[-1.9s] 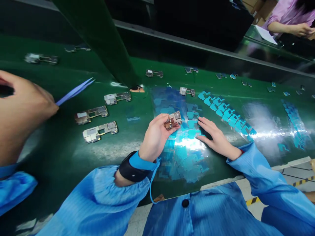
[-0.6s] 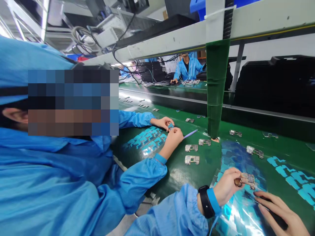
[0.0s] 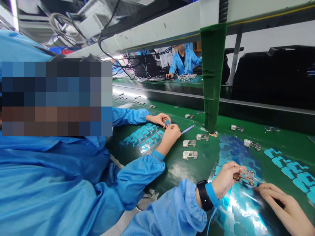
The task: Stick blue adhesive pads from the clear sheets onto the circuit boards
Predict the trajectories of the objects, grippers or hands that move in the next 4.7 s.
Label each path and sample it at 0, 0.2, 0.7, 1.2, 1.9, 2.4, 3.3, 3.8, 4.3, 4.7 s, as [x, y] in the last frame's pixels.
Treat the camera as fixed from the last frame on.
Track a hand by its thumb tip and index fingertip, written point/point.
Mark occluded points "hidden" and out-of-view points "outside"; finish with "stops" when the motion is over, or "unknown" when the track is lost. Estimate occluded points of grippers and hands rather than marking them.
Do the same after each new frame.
circuit board with metal shields: [245, 176] [245, 176] [248, 178] [262, 196] [267, 209] [267, 207] [260, 188] [260, 184] stops
blue adhesive pad: hidden hidden hidden hidden [266, 193] [272, 190] [292, 197] [280, 190] [275, 192] [264, 191]
left hand: [244, 169]/[238, 171] [244, 170]/[239, 172] [246, 170]/[241, 172] [262, 186]/[258, 192] [265, 197]/[265, 205] [264, 195]/[264, 207] [257, 180]/[257, 179] [256, 180]/[255, 176] [252, 179]/[258, 176] [260, 193]/[260, 177]
right hand: [260, 194]/[258, 199] [255, 200]/[254, 198] unknown

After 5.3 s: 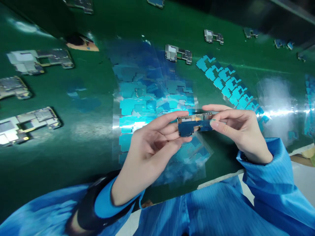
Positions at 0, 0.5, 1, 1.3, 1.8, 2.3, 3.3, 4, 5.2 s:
circuit board with metal shields: [195, 123] [196, 124] [195, 124] [196, 124] [195, 124] [195, 123] [192, 123] [190, 130] [184, 126]
blue adhesive pad: [195, 127] [196, 125] [195, 124] [196, 124] [195, 124] [195, 123] [192, 125] [190, 130] [184, 127]
left hand: [190, 136]/[189, 113] [191, 135]/[189, 115] [191, 136]/[189, 114] [190, 137]/[190, 114] [189, 137]/[189, 114] [190, 135]/[190, 114] [190, 131]/[183, 119] [195, 129]/[178, 127] [179, 132]/[184, 121]
right hand: [210, 124]/[211, 125] [209, 121]/[211, 123] [209, 120]/[210, 123] [209, 121]/[211, 124] [209, 123]/[210, 124] [208, 122]/[210, 123] [205, 125]/[207, 124] [195, 136]/[199, 127] [200, 133]/[199, 126]

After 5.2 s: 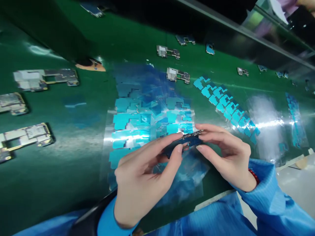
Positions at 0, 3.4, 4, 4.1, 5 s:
circuit board with metal shields: [184, 142] outside stops
circuit board with metal shields: [168, 52] hidden [191, 87] [173, 138] [139, 200]
blue adhesive pad: [184, 144] outside stops
left hand: [178, 147]/[183, 136] [175, 149]/[179, 147] [178, 132]/[171, 113] [179, 130]/[174, 119] [175, 129]/[171, 144]

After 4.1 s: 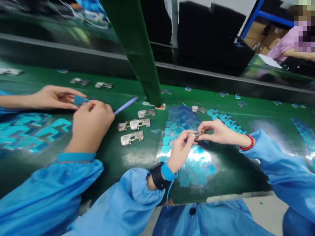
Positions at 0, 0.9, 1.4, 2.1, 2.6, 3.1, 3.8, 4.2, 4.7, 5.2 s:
circuit board with metal shields: [195, 136] [180, 160] [184, 171] [186, 162] [188, 172] [192, 156] [207, 144] stops
blue adhesive pad: hidden hidden [204, 146] [217, 154] [208, 149] [213, 139] [212, 144] [208, 147] stops
left hand: [197, 135]/[195, 132] [195, 136]/[192, 145] [207, 148]/[197, 160] [197, 142]/[195, 148] [202, 148]/[191, 160] [194, 141]/[200, 145] [203, 148]/[204, 139] [200, 150]/[204, 139] stops
right hand: [199, 134]/[200, 130] [210, 155]/[206, 146] [208, 150]/[203, 146] [222, 157]/[222, 157] [214, 147]/[213, 143] [222, 142]/[222, 144] [220, 143]/[222, 143] [218, 146]/[220, 143] [216, 147]/[217, 143] [216, 145]/[217, 143]

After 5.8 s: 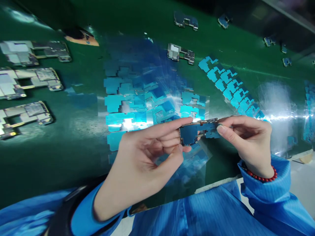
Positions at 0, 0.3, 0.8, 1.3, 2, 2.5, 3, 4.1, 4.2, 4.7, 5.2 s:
circuit board with metal shields: [198, 131] [198, 131] [198, 132] [198, 130] [195, 128] [197, 131] [186, 23] hidden hidden [254, 24] [254, 24]
circuit board with metal shields: outside outside outside outside outside outside outside [164, 18] [167, 55] [159, 91] [150, 118]
blue adhesive pad: [199, 132] [199, 132] [198, 132] [198, 131] [195, 128] [197, 131] [185, 20] hidden hidden [254, 24] [254, 24]
left hand: [187, 146]/[193, 120] [186, 145]/[194, 120] [186, 144]/[194, 120] [189, 141]/[192, 120] [187, 135]/[187, 121] [190, 133]/[185, 121] [178, 118]/[180, 119] [163, 103]/[171, 97] [150, 100]/[161, 88] [143, 90]/[148, 86] [150, 98]/[151, 132]
right hand: [214, 127]/[220, 127] [214, 127]/[219, 127] [214, 129]/[218, 128] [214, 129]/[218, 127] [209, 132]/[214, 125] [206, 131]/[205, 131] [193, 25]/[194, 32] [162, 33]/[169, 27] [174, 70]/[174, 55] [184, 134]/[177, 116] [194, 133]/[186, 119]

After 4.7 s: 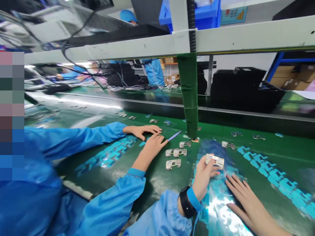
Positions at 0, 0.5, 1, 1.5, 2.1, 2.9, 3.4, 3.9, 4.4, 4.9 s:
circuit board with metal shields: [215, 161] [212, 177] [216, 193] [220, 201] [219, 203] [221, 204] [235, 183] [239, 179] [238, 178] [238, 176]
blue adhesive pad: hidden hidden [234, 178] [233, 180] [242, 186] [243, 187] [252, 181] [250, 185] [259, 193] [238, 211]
left hand: [218, 158]/[216, 157] [218, 162]/[217, 177] [230, 177]/[230, 184] [237, 186]/[237, 195] [237, 181]/[234, 195] [237, 187]/[221, 192] [231, 177]/[233, 180] [237, 187]/[238, 178] [235, 181]/[239, 180] [234, 176]/[234, 172]
right hand: [231, 199]/[226, 179] [239, 193]/[233, 179] [242, 198]/[235, 180] [244, 187]/[234, 183] [251, 188]/[245, 184] [253, 186]/[255, 187] [264, 182]/[266, 184] [260, 183]/[262, 185] [262, 184]/[265, 192] [250, 205]/[251, 205]

